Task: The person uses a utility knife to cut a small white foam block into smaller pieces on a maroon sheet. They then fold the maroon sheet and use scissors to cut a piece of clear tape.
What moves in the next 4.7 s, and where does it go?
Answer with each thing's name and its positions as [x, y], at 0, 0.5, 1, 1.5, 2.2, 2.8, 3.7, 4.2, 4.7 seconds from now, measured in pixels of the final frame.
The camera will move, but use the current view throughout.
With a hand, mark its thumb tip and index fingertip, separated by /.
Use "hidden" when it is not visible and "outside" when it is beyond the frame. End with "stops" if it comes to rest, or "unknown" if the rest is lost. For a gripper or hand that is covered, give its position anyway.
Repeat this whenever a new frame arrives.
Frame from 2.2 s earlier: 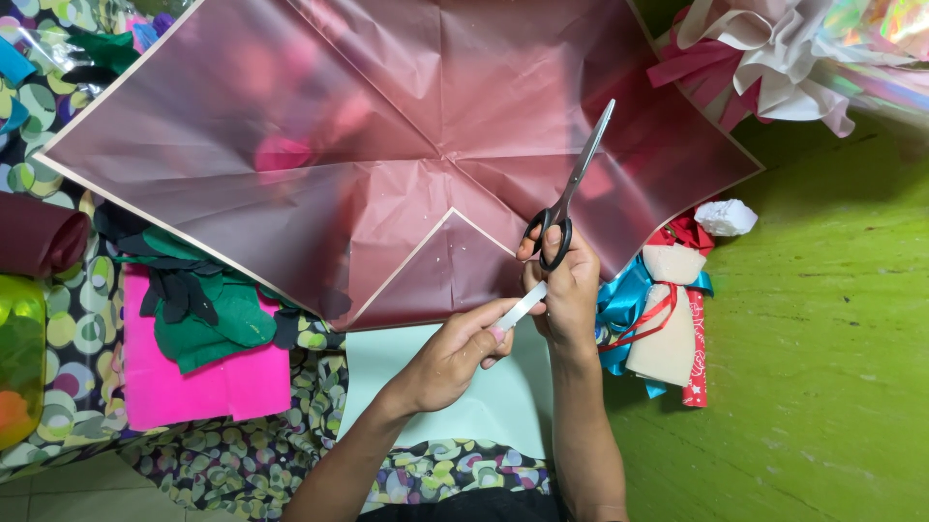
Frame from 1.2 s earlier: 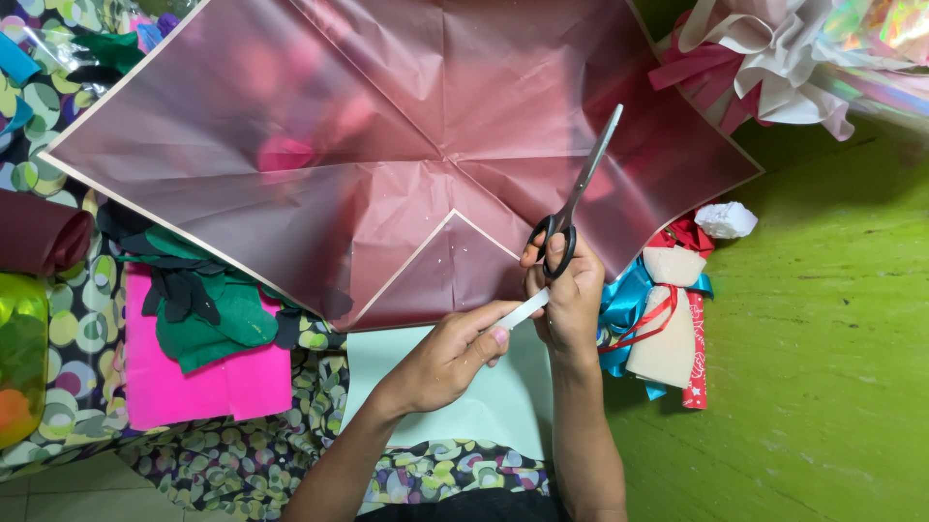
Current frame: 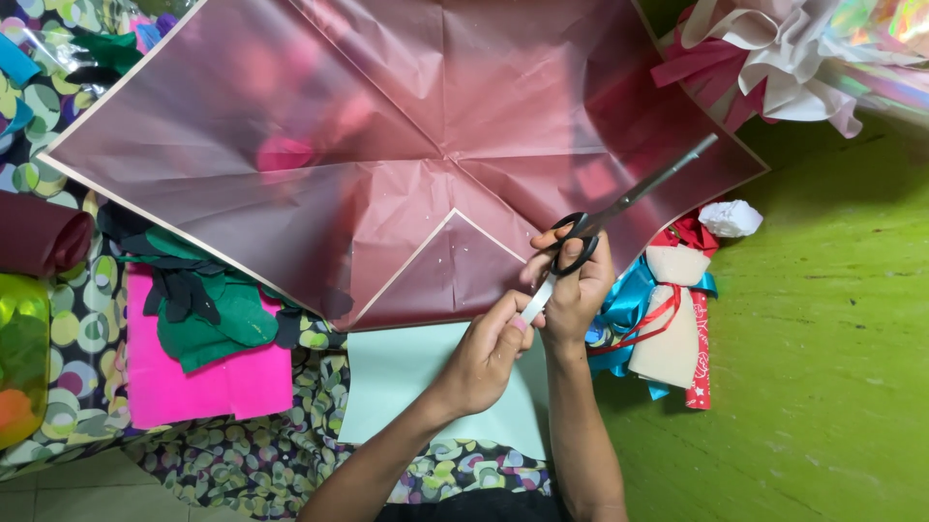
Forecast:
black-handled scissors: [617, 207] [618, 210] [625, 212] [619, 214] [616, 207] [582, 202] [551, 196] [546, 188] [540, 190]
roll of clear tape: [536, 302] [532, 306] [538, 308] [533, 313] [540, 315] [531, 310] [526, 296] [518, 271] [502, 271]
left hand: [520, 318]/[542, 329] [510, 325]/[533, 328] [523, 324]/[540, 331] [513, 331]/[529, 341] [524, 338]/[553, 337] [518, 342]/[526, 317] [515, 349]/[499, 331] [519, 352]/[515, 340] [495, 290]/[495, 266]
right hand: [577, 237]/[561, 235] [582, 234]/[567, 235] [588, 236]/[572, 237] [582, 240]/[569, 242] [585, 235]/[567, 238] [559, 229]/[547, 235] [537, 214]/[527, 233] [531, 212]/[530, 226] [526, 214]/[529, 225]

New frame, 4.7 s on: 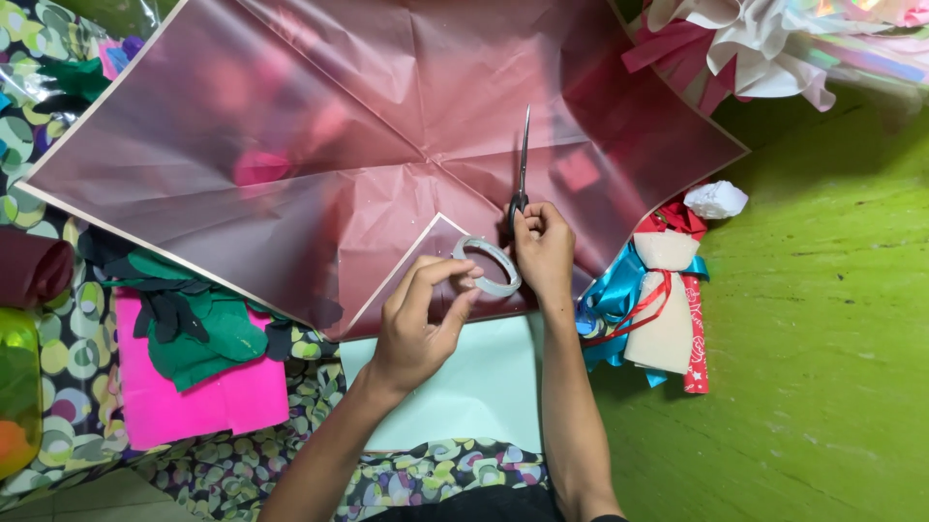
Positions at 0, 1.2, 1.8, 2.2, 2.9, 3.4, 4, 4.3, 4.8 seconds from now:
black-handled scissors: [523, 183] [502, 248] [494, 247] [498, 245] [504, 244] [523, 219] [478, 219] [509, 230] [520, 200]
roll of clear tape: [486, 267] [418, 250] [422, 246] [428, 241] [434, 237] [466, 262] [462, 252] [428, 271] [431, 253]
left hand: [476, 287]/[472, 264] [423, 221]/[424, 205] [434, 219]/[435, 201] [408, 225]/[410, 197] [445, 240]/[447, 231] [471, 262]/[474, 250] [462, 245]/[468, 230] [465, 247]/[472, 234] [443, 243]/[454, 224]
right hand: [510, 208]/[515, 218] [542, 281]/[550, 245] [526, 270]/[537, 247] [533, 268]/[543, 249] [536, 275]/[546, 253] [472, 237]/[506, 204] [475, 250]/[486, 228] [534, 260]/[528, 213] [574, 220]/[548, 171]

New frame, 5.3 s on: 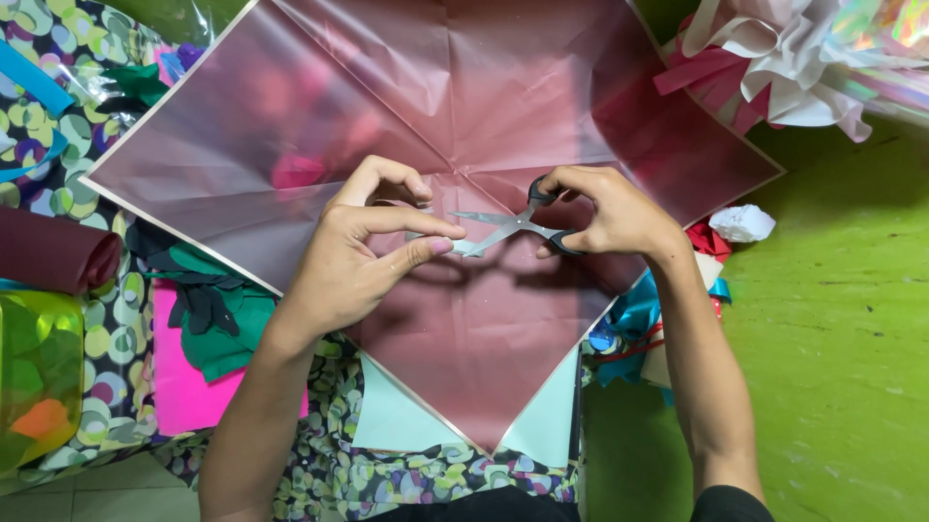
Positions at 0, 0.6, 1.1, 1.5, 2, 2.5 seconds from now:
black-handled scissors: [520, 222] [531, 240] [551, 247] [548, 247] [539, 249] [539, 242]
roll of clear tape: [443, 245] [456, 233] [472, 223] stops
left hand: [450, 243]/[459, 223] [444, 226]/[453, 211] [395, 225]/[403, 169] [375, 228]/[388, 171] [383, 244]/[389, 189] [489, 245]/[540, 231]
right hand: [556, 245]/[539, 203] [567, 264]/[581, 251] [586, 265]/[599, 250] [564, 295]/[580, 237] [527, 260]/[545, 235] [542, 266]/[543, 225]

